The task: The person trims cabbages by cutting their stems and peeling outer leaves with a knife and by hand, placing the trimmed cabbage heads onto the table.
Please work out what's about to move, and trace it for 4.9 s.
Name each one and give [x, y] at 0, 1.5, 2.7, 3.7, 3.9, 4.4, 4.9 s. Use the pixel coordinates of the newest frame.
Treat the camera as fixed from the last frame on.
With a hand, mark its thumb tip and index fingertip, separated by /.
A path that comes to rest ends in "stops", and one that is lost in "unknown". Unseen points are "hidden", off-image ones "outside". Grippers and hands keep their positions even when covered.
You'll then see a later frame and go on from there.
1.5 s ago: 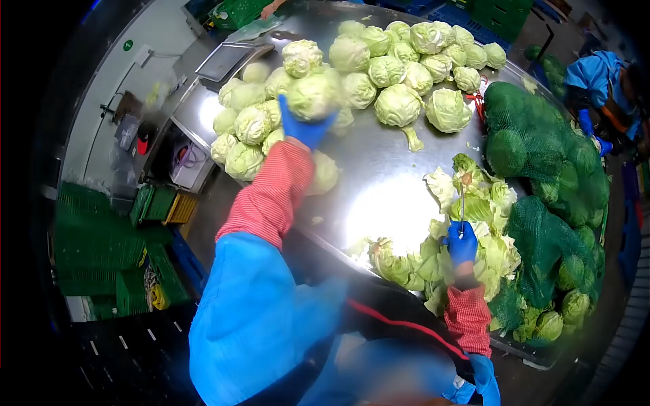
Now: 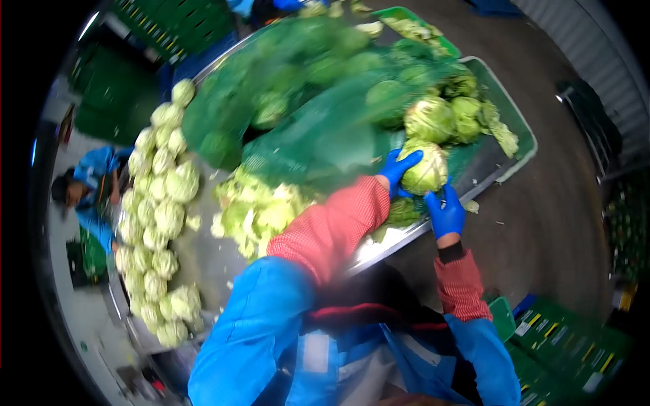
kitchen knife: hidden [269, 219] [279, 203] [275, 204] [269, 204] [266, 220] [270, 227]
pale green cabbage: [422, 167] [246, 243] [244, 262] [243, 257] [231, 256] [245, 247] [245, 251]
left hand: [419, 155]/[416, 149] [249, 243]/[237, 228] [248, 259]/[237, 242] [245, 255]/[237, 236] [223, 254]/[241, 240] [258, 255]/[239, 222] [261, 249]/[236, 233]
right hand: [426, 194]/[446, 180] [278, 231]/[287, 227] [284, 217]/[288, 207] [276, 225]/[280, 218] [270, 223]/[277, 199] [266, 240]/[269, 212] [272, 237]/[275, 223]

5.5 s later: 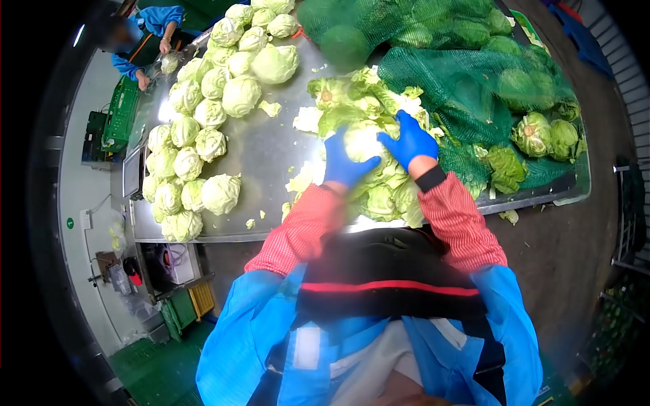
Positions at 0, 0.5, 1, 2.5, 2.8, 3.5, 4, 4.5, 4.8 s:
kitchen knife: [390, 134] [385, 132] [373, 123] [372, 116] [370, 113] [366, 102] [361, 132] [356, 144] [371, 141]
pale green cabbage: [366, 147] [352, 148] [350, 146] [343, 153] [339, 148] [317, 134] [345, 158] [346, 149] [348, 149]
left hand: [375, 159]/[345, 125] [347, 154]/[328, 133] [336, 144]/[326, 134] [355, 169]/[322, 139] [350, 161]/[318, 137] [275, 137]/[312, 120] [354, 174]/[326, 136] [358, 152]/[326, 129] [361, 147]/[326, 126]
right hand: [383, 132]/[400, 118] [376, 151]/[386, 131] [369, 137]/[376, 131] [373, 126]/[378, 118] [341, 138]/[362, 115] [365, 119]/[368, 110] [372, 148]/[370, 145] [373, 154]/[377, 152] [379, 138]/[381, 139]

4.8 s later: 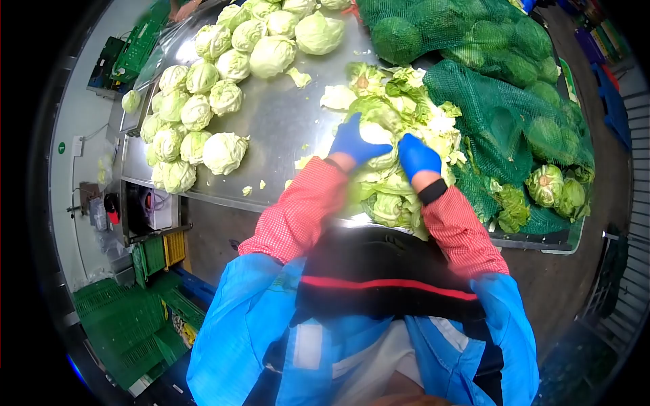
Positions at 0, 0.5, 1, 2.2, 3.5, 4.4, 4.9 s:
kitchen knife: [398, 144] [391, 117] [392, 134] [420, 140] [402, 138] [412, 119] [413, 142]
pale green cabbage: [374, 145] [369, 158] [358, 155] [344, 139] [380, 139] [387, 159] [380, 146]
left hand: [387, 148]/[357, 115] [379, 177]/[354, 130] [362, 166]/[340, 131] [335, 141]/[348, 122] [398, 153]/[368, 111] [394, 186]/[381, 141] [387, 160]/[363, 128]
right hand: [407, 143]/[408, 145] [385, 132]/[396, 121] [394, 161]/[394, 147] [409, 150]/[422, 144] [412, 150]/[418, 148] [405, 123]/[414, 116] [404, 155]/[411, 149]

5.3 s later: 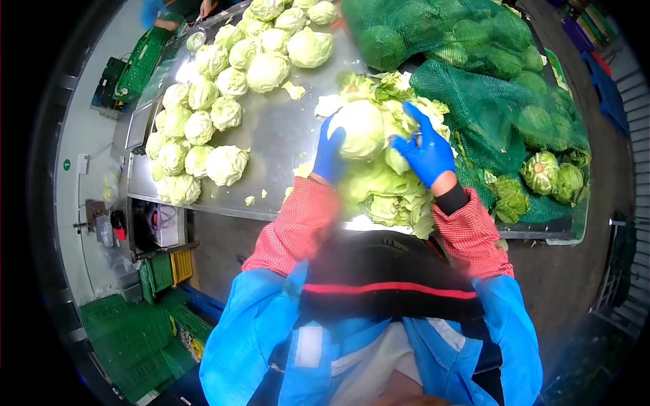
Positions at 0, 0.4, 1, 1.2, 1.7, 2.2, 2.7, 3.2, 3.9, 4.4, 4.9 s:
kitchen knife: [414, 132] [415, 112] [425, 114] [405, 121] [399, 124] [439, 122] [394, 120] [416, 133] [383, 156] [402, 135] [397, 122]
pale green cabbage: [360, 130] [348, 135] [345, 132] [361, 137] [369, 151] [365, 145] [369, 142] [380, 130] [369, 151] [370, 149] [364, 148]
left hand: [339, 127]/[345, 110] [363, 152]/[369, 122] [313, 128]/[343, 116] [327, 127]/[359, 122] [348, 141]/[360, 125] [334, 135]/[366, 130] [342, 112]/[366, 110] [357, 138]/[363, 125] [378, 157]/[350, 130] [377, 155]/[357, 131] [369, 169]/[350, 120]
right hand: [390, 144]/[410, 114] [402, 136]/[410, 117] [410, 147]/[411, 119] [381, 147]/[401, 99] [382, 141]/[384, 115] [423, 157]/[425, 154] [385, 158]/[397, 120] [396, 147]/[406, 111] [397, 171]/[400, 170] [402, 140]/[407, 142] [393, 128]/[397, 128]

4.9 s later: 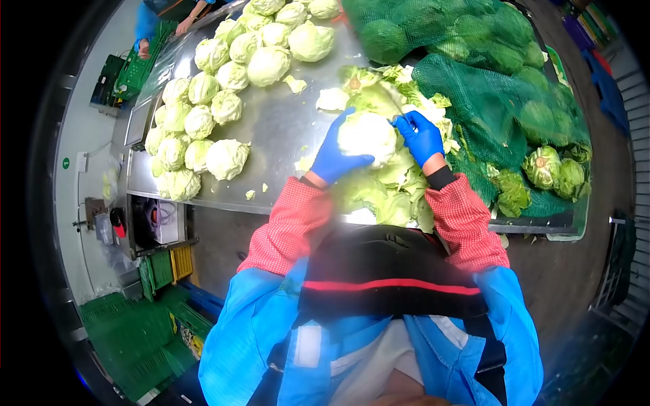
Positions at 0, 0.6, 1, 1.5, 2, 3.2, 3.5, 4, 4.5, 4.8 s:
kitchen knife: [400, 114] [400, 117] [419, 136] [426, 116] [422, 112] [409, 124] [420, 105] [421, 94] [459, 197] [444, 212]
pale green cabbage: [367, 140] [376, 145] [366, 139] [364, 137] [376, 139] [364, 135] [357, 139] [346, 147] [257, 114] [248, 107]
left hand: [372, 160]/[353, 112] [368, 153]/[359, 119] [334, 132]/[367, 127] [346, 134]/[370, 125] [352, 123]/[365, 115] [332, 121]/[374, 121] [324, 122]/[365, 118] [322, 122]/[354, 119] [241, 127]/[262, 117] [342, 76]/[337, 66]
right hand: [396, 120]/[400, 120] [393, 150]/[402, 123] [399, 148]/[411, 122] [419, 130]/[426, 123] [406, 133]/[403, 125] [392, 135]/[398, 105] [406, 130]/[402, 124] [406, 102]/[402, 100] [450, 193]/[461, 181] [434, 213]/[447, 207]

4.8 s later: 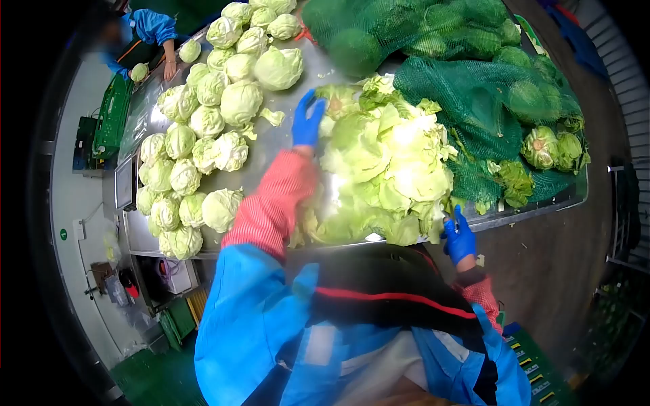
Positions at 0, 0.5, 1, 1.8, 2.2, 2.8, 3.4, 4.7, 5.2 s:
kitchen knife: [453, 218] [422, 215] hidden hidden [598, 183] [574, 181] [518, 179] [420, 144] [414, 155]
leafy green cabbage: [539, 147] [539, 147] [539, 147] [539, 147] [539, 147] [505, 138] [415, 142] [381, 146] [380, 174]
pile of loose cabbage leaves: [384, 167] [388, 171] [365, 153] [621, 153] [599, 159] [602, 174] hidden hidden hidden
left hand: [322, 103]/[313, 92] [381, 129]/[375, 116] [344, 165]/[337, 144] [623, 145]/[613, 115] [602, 140]/[597, 125] [533, 143]/[531, 149] [471, 151]/[450, 116] [408, 164]/[369, 128] [399, 182]/[374, 150]
right hand: [443, 222]/[454, 211] [413, 198]/[422, 193] [370, 204]/[389, 188] [615, 188]/[623, 178] [597, 176]/[596, 175] [556, 143]/[557, 143] [509, 177]/[509, 160] [425, 165]/[430, 161] [408, 170]/[410, 149]

